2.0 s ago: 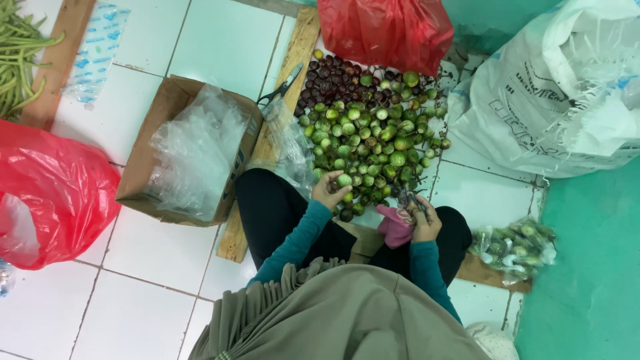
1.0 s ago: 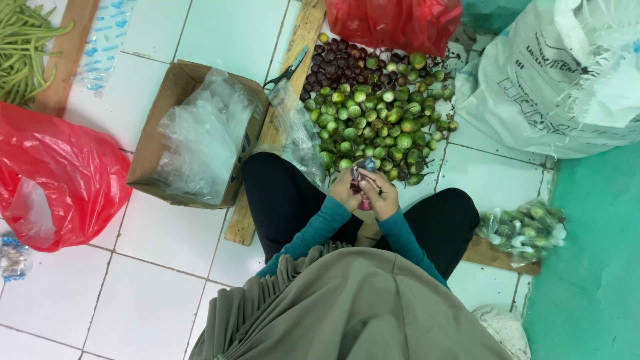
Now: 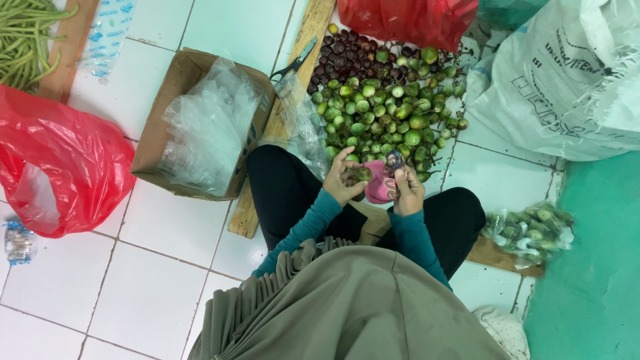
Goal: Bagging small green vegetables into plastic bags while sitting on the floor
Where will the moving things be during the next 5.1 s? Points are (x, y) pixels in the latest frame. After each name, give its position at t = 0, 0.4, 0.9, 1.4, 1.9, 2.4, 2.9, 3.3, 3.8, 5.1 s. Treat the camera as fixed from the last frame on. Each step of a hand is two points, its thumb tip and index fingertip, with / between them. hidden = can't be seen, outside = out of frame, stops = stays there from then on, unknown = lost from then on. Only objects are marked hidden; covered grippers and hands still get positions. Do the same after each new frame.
pink patterned cloth: (383, 180) (373, 197) (402, 169) (408, 191) (375, 178) (380, 188) (367, 190) (378, 195) (359, 182) (365, 180)
small round green eggplant: (363, 174) (366, 186) (368, 186) (355, 184) (355, 195) (357, 193) (355, 185) (344, 175) hidden hidden
left hand: (365, 181)/(351, 148) (372, 193)/(362, 155) (371, 189)/(362, 158) (355, 183)/(346, 158) (359, 193)/(353, 171) (360, 195)/(356, 177) (363, 194)/(358, 173) (352, 182)/(346, 163) (358, 201)/(351, 188) (357, 197)/(358, 159)
right hand: (396, 172)/(393, 166) (373, 180)/(373, 177) (380, 185)/(382, 172) (419, 177)/(418, 189) (365, 193)/(364, 187) (372, 191)/(374, 186) (366, 186)/(365, 181) (380, 184)/(383, 179) (358, 186)/(361, 166) (356, 188)/(357, 175)

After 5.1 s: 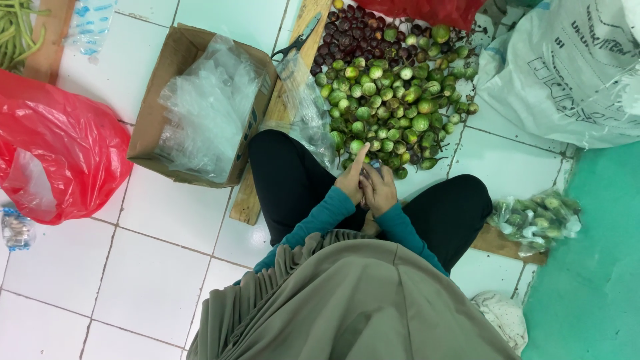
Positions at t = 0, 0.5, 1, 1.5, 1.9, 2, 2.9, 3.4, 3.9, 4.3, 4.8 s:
pink patterned cloth: (372, 168) (379, 192) (369, 198) (366, 185) (385, 190) (383, 187) (362, 181) (363, 191) (371, 164) (374, 176) (377, 173)
small round green eggplant: hidden (370, 177) (365, 183) (361, 183) (358, 184) (359, 184) hidden hidden hidden hidden hidden
left hand: (363, 186)/(366, 146) (368, 185)/(359, 154) (367, 190)/(366, 164) (364, 188)/(371, 194) (347, 177)/(366, 187) (346, 177)/(362, 186) (356, 167)/(359, 178) (352, 164)/(350, 165) (289, 70)/(290, 62) (295, 63)/(292, 59) (327, 67)/(319, 75)
right hand: (363, 177)/(364, 163) (396, 160)/(391, 166) (369, 168)/(373, 179) (361, 183)/(365, 188) (402, 172)/(398, 183) (396, 176)/(393, 177) (357, 184)/(356, 173) (353, 170)/(363, 171) (367, 147)/(374, 146) (369, 157)/(374, 153) (377, 149)/(382, 149)

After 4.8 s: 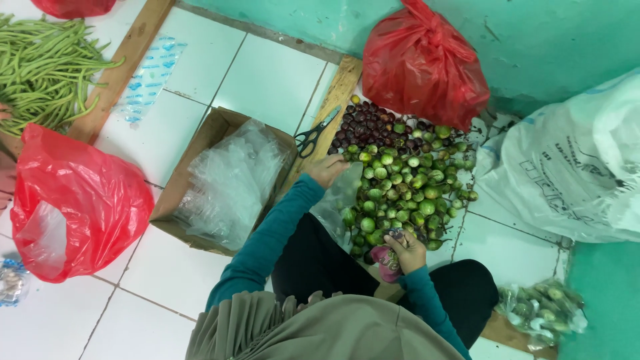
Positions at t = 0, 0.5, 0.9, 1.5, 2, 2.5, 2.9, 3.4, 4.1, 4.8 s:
pink patterned cloth: (387, 258) (405, 272) (418, 264) (400, 245) (378, 234) (405, 275) (401, 292) (395, 293) (414, 279) (397, 269)
small round green eggplant: hidden hidden hidden hidden hidden hidden hidden hidden (381, 226) (390, 253)
small clear plastic bag: (338, 200) (358, 217) (363, 222) (362, 229) (337, 217) (329, 204) (328, 180) stops
left hand: (347, 163)/(340, 169) (368, 198)/(373, 195) (378, 210)/(377, 208) (378, 219)/(378, 215) (341, 197)/(339, 195) (327, 183)/(326, 181) (369, 206)/(369, 204) (370, 195)/(363, 187) (387, 235)/(380, 216) (389, 262)/(387, 240)
right hand: (387, 236)/(392, 235) (408, 250)/(414, 251) (423, 232)/(430, 233) (389, 214)/(393, 208) (360, 209)/(354, 194) (402, 237)/(405, 228) (431, 270)/(415, 271) (438, 270)/(422, 269) (435, 253)/(424, 251) (412, 237)/(398, 234)

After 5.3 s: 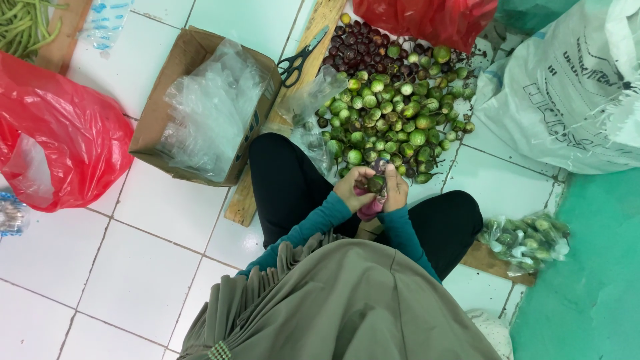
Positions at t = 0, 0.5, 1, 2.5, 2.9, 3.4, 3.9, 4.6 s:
pink patterned cloth: (372, 202) (379, 170) (390, 169) (383, 176) (391, 195) (381, 207) (371, 204) (385, 194)
small round green eggplant: (375, 184) hidden hidden hidden (380, 192) (375, 194) (379, 188) (373, 203)
left hand: (376, 194)/(373, 173) (367, 182)/(369, 178) (361, 177)/(363, 181) (376, 192)/(376, 156) (381, 201)/(378, 164) (376, 202)/(375, 170) (372, 200)/(373, 176) (369, 198)/(372, 200)
right hand: (387, 168)/(376, 170) (367, 184)/(371, 175) (369, 189)/(370, 180) (370, 186)/(373, 165) (403, 169)/(399, 162) (387, 179)/(387, 169) (382, 191)/(386, 184) (384, 195)/(387, 194)

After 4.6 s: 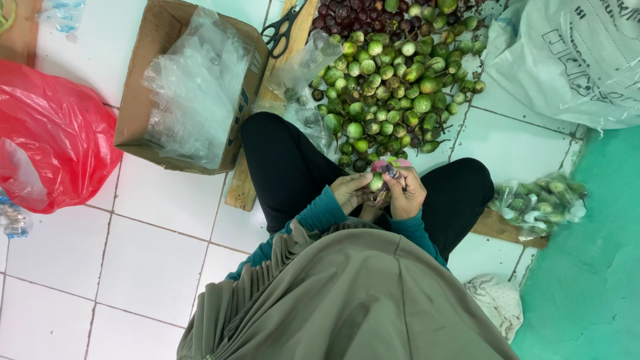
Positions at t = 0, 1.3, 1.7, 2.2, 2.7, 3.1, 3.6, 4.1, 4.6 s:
pink patterned cloth: (387, 173) (380, 171) (399, 182) (378, 190) (373, 181) (388, 178) (366, 183) (384, 177) (386, 179)
small round green eggplant: (375, 182) (372, 178) (365, 172) (369, 180) (373, 180) (376, 180) (371, 163) (371, 179) (370, 177)
left hand: (370, 177)/(374, 178) (377, 186)/(368, 160) (369, 179)/(355, 150) (377, 188)/(363, 155) (377, 188)/(365, 151) (381, 188)/(371, 150) (375, 190)/(366, 143) (375, 187)/(363, 146) (376, 187)/(361, 147)
right hand: (386, 174)/(389, 173) (381, 174)/(384, 184) (431, 166)/(423, 169) (385, 162)/(382, 171) (368, 171)/(369, 151) (405, 154)/(396, 144) (368, 163)/(374, 144) (394, 156)/(383, 148) (402, 154)/(393, 144)

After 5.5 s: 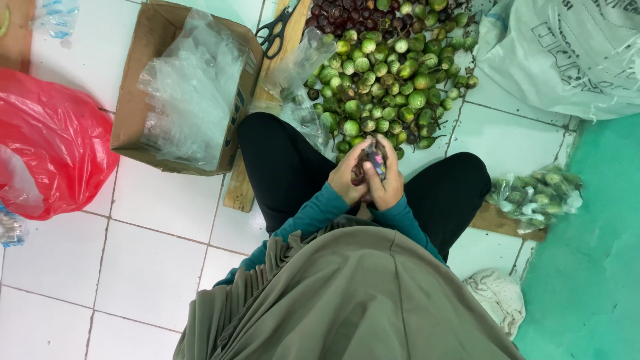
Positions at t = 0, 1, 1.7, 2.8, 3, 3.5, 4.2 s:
pink patterned cloth: (372, 162) (365, 181) (365, 167) (385, 164) (369, 165) (383, 184) (389, 185)
small round green eggplant: hidden hidden hidden (370, 164) (369, 167) (368, 174) (363, 177)
left hand: (377, 177)/(369, 138) (367, 166)/(359, 151) (359, 164)/(359, 157) (368, 169)/(369, 162) (371, 173)/(363, 150) (371, 179)/(360, 144) (366, 181)/(354, 144)
right hand: (366, 162)/(381, 135) (371, 173)/(364, 160) (354, 176)/(356, 154) (400, 154)/(400, 140) (372, 164)/(376, 142) (405, 150)/(387, 163) (408, 150)/(406, 158)

